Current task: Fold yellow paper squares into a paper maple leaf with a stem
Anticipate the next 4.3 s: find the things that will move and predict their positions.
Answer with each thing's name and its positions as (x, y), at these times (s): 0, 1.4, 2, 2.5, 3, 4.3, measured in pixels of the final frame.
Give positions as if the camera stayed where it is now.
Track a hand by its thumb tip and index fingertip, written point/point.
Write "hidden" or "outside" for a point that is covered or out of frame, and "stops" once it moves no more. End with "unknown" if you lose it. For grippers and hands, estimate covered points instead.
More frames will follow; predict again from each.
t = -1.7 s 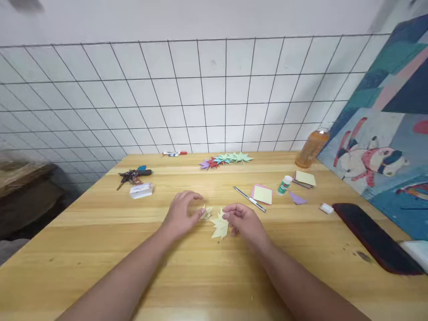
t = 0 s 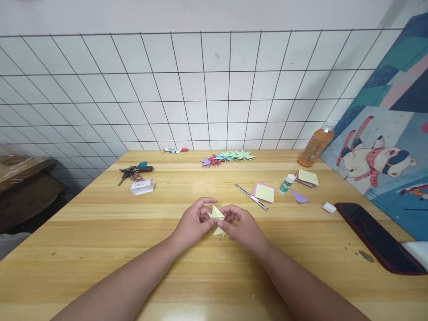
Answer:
small folded yellow leaf segment: (217, 214) (233, 218) stops
left hand: (221, 219)/(217, 203) (224, 239)/(231, 224) (224, 239)/(231, 225) (225, 240)/(229, 226) (224, 240)/(232, 228) (224, 241)/(233, 228)
right hand: (218, 222)/(219, 215) (232, 213)/(236, 213) (233, 213)/(238, 215) (232, 214)/(236, 215) (232, 214)/(236, 215) (235, 213)/(233, 201)

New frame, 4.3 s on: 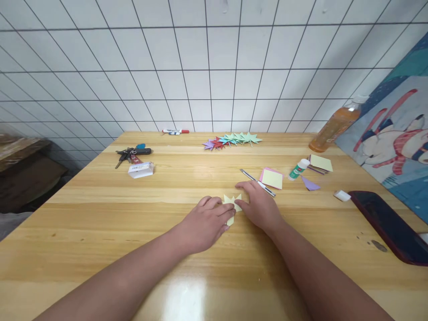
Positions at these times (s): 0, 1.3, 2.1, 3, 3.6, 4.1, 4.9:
yellow origami maple leaf: (230, 212) (229, 211) (224, 212) (225, 208) (226, 200) (219, 199) (224, 212)
left hand: (228, 227)/(238, 215) (228, 225)/(240, 211) (215, 194)/(219, 193) (209, 193)/(213, 177) (225, 206)/(222, 188) (225, 200)/(213, 184) (229, 210)/(223, 197)
right hand: (240, 199)/(237, 187) (248, 205)/(232, 201) (242, 199)/(239, 203) (236, 207)/(236, 203) (233, 200)/(240, 204) (229, 199)/(230, 203) (231, 205)/(226, 194)

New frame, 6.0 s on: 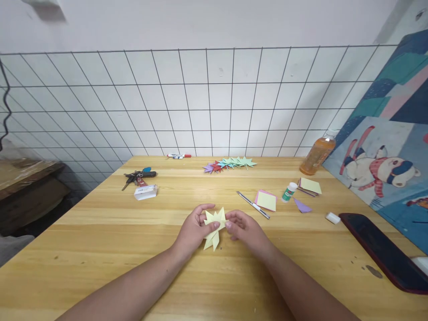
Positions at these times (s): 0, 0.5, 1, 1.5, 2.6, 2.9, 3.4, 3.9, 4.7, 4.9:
yellow origami maple leaf: (215, 227) (220, 232) (220, 232) (217, 234) (204, 203) stops
yellow paper square: (267, 201) (267, 201) (267, 201) (267, 201) (267, 201) (266, 197) (267, 197) (217, 227) stops
left hand: (222, 223)/(215, 207) (220, 221)/(218, 209) (218, 218)/(213, 205) (218, 219)/(213, 205) (198, 202)/(192, 188) (201, 203)/(200, 195) (219, 229)/(226, 234) (216, 221)/(220, 221) (227, 227)/(230, 230) (226, 229)/(229, 231)
right hand: (225, 223)/(224, 220) (224, 229)/(227, 232) (223, 231)/(229, 236) (224, 226)/(224, 226) (268, 207)/(261, 200) (267, 204)/(264, 205) (265, 202)/(263, 204) (224, 237)/(219, 236) (229, 222)/(227, 217) (229, 222)/(227, 223)

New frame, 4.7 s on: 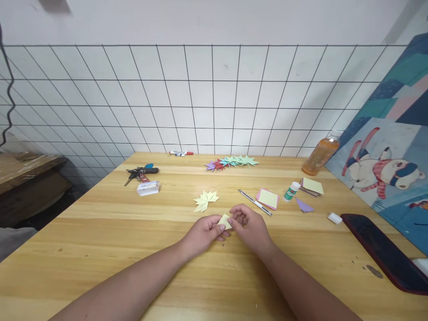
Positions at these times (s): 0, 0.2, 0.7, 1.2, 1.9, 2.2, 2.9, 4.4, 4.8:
yellow paper square: (225, 222) (225, 223) (229, 222) (229, 223) (230, 214) (229, 213) (226, 220) (228, 218) (223, 216)
left hand: (230, 225)/(232, 227) (229, 226)/(231, 228) (230, 225)/(231, 238) (230, 227)/(229, 242) (226, 219)/(226, 231) (225, 217)/(226, 228) (229, 228)/(230, 227) (229, 226)/(227, 228) (222, 223)/(220, 226)
right hand: (231, 219)/(230, 215) (231, 219)/(229, 221) (231, 218)/(232, 222) (232, 218)/(233, 223) (225, 221)/(229, 223) (235, 213)/(240, 219) (226, 224)/(230, 228) (224, 225)/(228, 225) (241, 210)/(244, 215)

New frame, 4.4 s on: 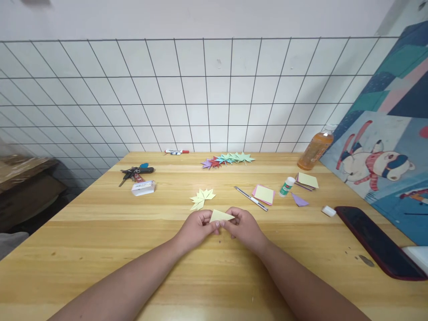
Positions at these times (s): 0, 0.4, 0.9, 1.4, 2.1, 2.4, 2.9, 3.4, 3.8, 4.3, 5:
yellow paper square: (221, 216) (216, 214) (215, 222) (217, 222) (219, 218) (217, 214) (220, 212) (223, 210) (223, 208) (224, 208) (221, 206)
left hand: (225, 223)/(223, 225) (218, 220)/(216, 223) (222, 225)/(217, 232) (218, 214)/(222, 222) (217, 221)/(221, 213) (217, 218)/(220, 215) (220, 221)/(220, 217) (223, 219)/(223, 226) (221, 218)/(224, 226) (224, 220)/(224, 228) (224, 217)/(223, 222)
right hand: (220, 222)/(224, 222) (237, 206)/(240, 212) (224, 223)/(226, 224) (227, 218)/(224, 221) (228, 218)/(221, 220) (227, 222)/(217, 220) (222, 223)/(220, 221) (227, 216)/(226, 218) (227, 215)/(227, 217) (228, 215)/(228, 219) (223, 216)/(230, 197)

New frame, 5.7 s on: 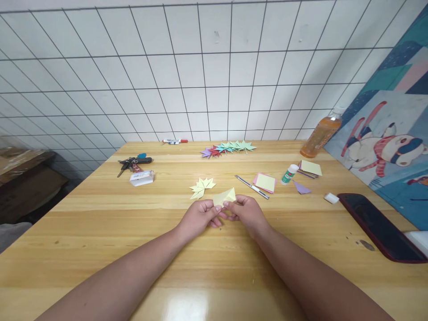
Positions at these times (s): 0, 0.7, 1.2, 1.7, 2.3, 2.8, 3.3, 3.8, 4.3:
yellow paper square: (225, 197) (223, 199) (223, 198) (223, 197) (215, 195) (223, 201) (227, 199) (232, 194) (228, 206)
left hand: (225, 206)/(225, 213) (225, 206)/(224, 212) (225, 205)/(224, 213) (223, 205)/(223, 210) (215, 203)/(214, 208) (223, 209)/(221, 213) (220, 207)/(217, 210) (219, 205)/(218, 202) (218, 209)/(218, 212)
right hand: (223, 202)/(226, 205) (226, 198)/(230, 206) (226, 199)/(228, 204) (221, 206)/(222, 206) (234, 196)/(234, 193) (222, 209)/(220, 206) (228, 204)/(227, 203) (230, 200)/(228, 198) (228, 207)/(228, 197)

